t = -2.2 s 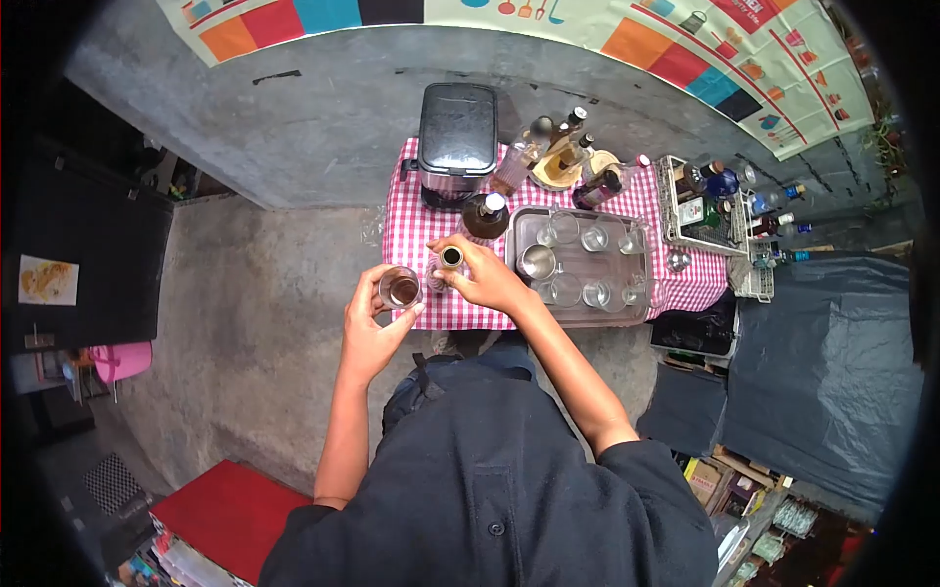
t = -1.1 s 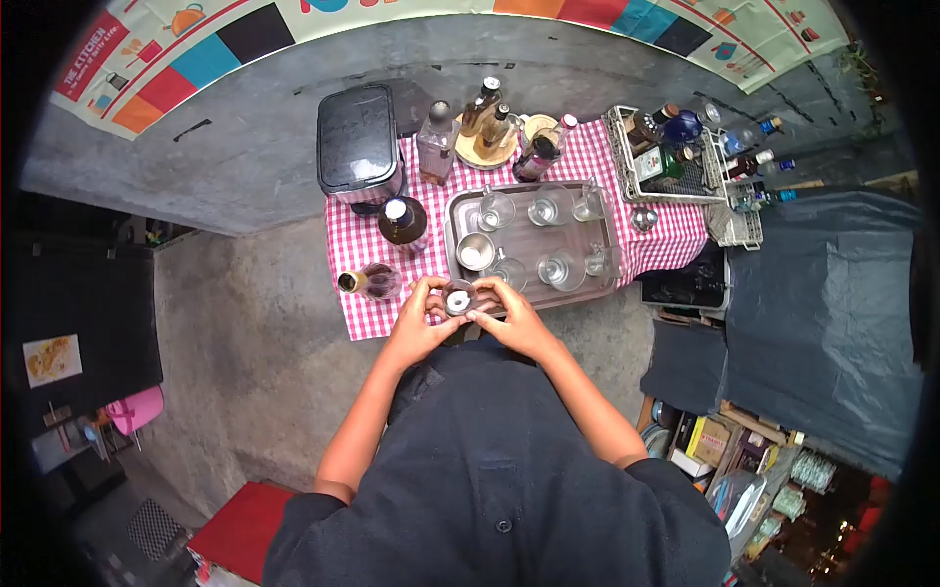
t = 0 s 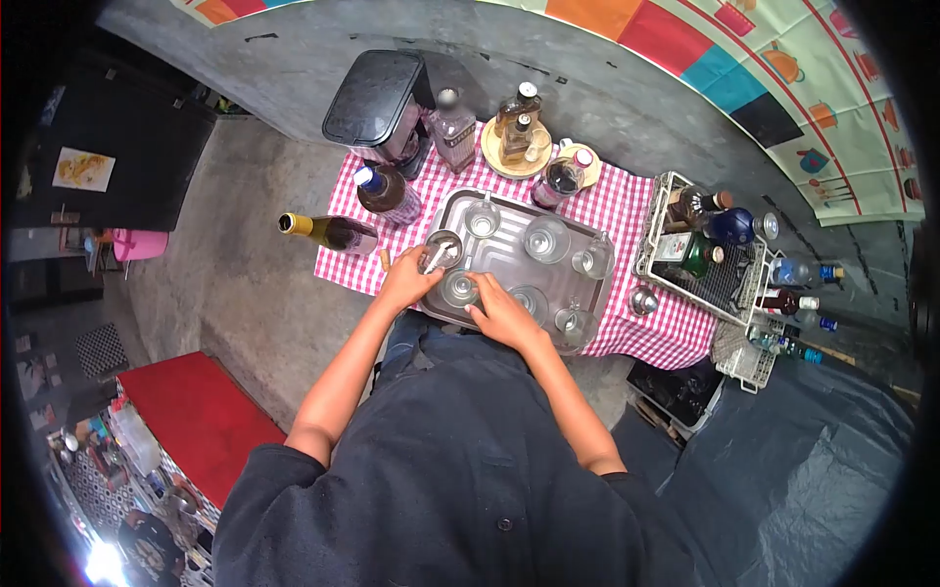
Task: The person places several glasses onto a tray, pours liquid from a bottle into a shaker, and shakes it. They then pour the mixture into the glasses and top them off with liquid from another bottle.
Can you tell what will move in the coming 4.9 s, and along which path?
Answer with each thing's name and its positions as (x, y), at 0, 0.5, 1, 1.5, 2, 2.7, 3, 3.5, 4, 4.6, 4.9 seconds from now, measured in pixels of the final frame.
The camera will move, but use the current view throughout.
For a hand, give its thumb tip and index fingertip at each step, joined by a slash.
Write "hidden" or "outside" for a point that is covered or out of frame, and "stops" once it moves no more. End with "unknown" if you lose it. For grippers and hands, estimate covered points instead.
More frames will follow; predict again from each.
small clear shot glass: (436, 258) (437, 258) (412, 256) (336, 280) (302, 263) (284, 250) (274, 245) (264, 231) (291, 229) (416, 265) (448, 283)
wine bottle with yellow foil neck: (333, 232) (333, 232) (333, 232) (333, 232) (333, 232) (326, 233) (327, 226) (263, 262) (353, 304) (526, 313) (574, 326)
left hand: (442, 271)/(426, 251) (444, 272)/(426, 253) (415, 277)/(407, 245) (341, 295)/(338, 264) (303, 279)/(302, 249) (286, 264)/(283, 238) (279, 261)/(275, 233) (266, 249)/(265, 213) (291, 256)/(293, 209) (407, 291)/(423, 238) (438, 311)/(467, 259)
right hand: (469, 308)/(470, 276) (469, 308)/(471, 275) (470, 300)/(479, 271) (380, 265)/(395, 224) (294, 242)/(307, 193) (301, 218)/(293, 207) (294, 196)/(307, 206) (202, 328)/(235, 266) (275, 293)/(311, 278) (431, 289)/(466, 280) (471, 305)/(504, 284)

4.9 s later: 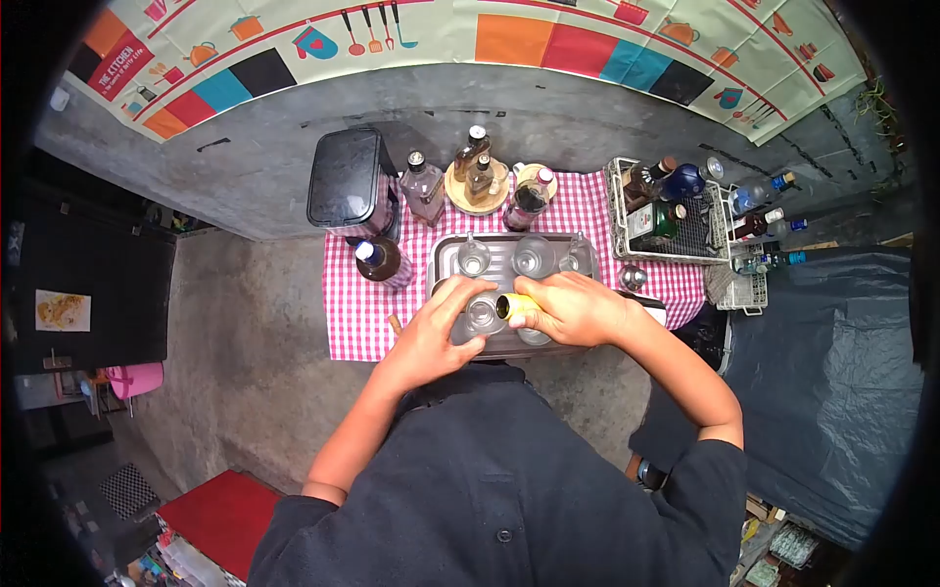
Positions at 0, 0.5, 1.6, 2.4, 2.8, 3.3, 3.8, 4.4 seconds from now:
small clear shot glass: (483, 313) (522, 310) (546, 319) (548, 315) (549, 313) (549, 309) (545, 310) (468, 330)
wine bottle with yellow foil neck: (590, 313) (632, 308) (655, 306) (658, 302) (662, 301) (662, 300) (656, 302) (566, 337)
left hand: (481, 339)/(492, 287) (517, 336)/(528, 288) (543, 341)/(552, 295) unknown
right hand: (511, 321)/(526, 298) (552, 320)/(569, 298) (574, 327)/(587, 300) (574, 322)/(589, 298) (573, 321)/(592, 297) (573, 320)/(591, 294) (570, 320)/(589, 296) (512, 338)/(528, 321)

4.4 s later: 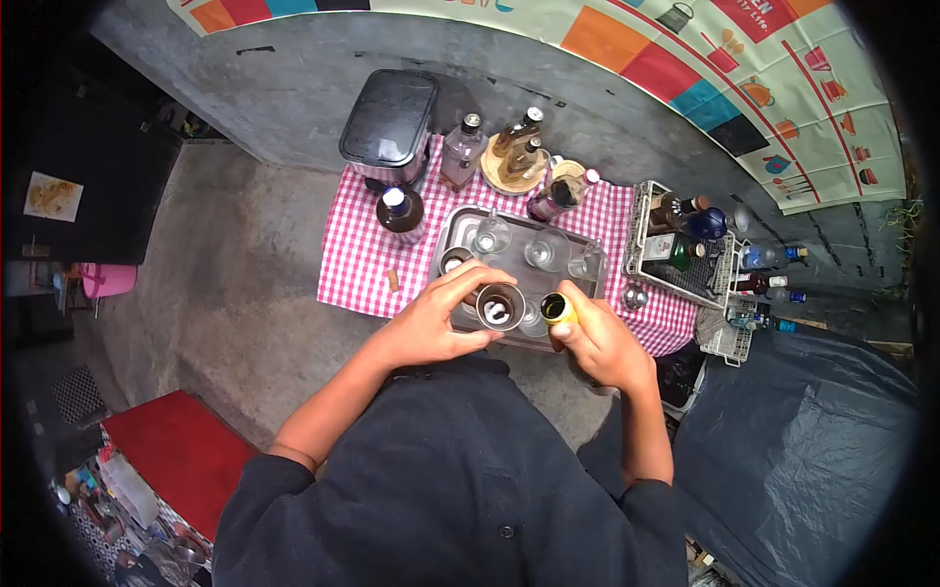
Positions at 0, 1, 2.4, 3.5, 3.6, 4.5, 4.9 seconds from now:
small clear shot glass: (499, 307) (283, 266) (431, 280) (451, 269) (454, 269) (412, 299) (346, 299)
wine bottle with yellow foil neck: (579, 338) (354, 249) stops
left hand: (491, 334)/(511, 285) (291, 289)/(286, 246) (434, 299)/(438, 265) (457, 288)/(446, 259) (459, 288)/(446, 259) (421, 315)/(414, 281) (354, 317)/(348, 284)
right hand: (548, 327)/(557, 313) (326, 244)/(337, 238) (474, 312)/(496, 269) (475, 318)/(486, 277) (476, 318)/(486, 277) (487, 300)/(499, 267) (426, 293)/(434, 253)

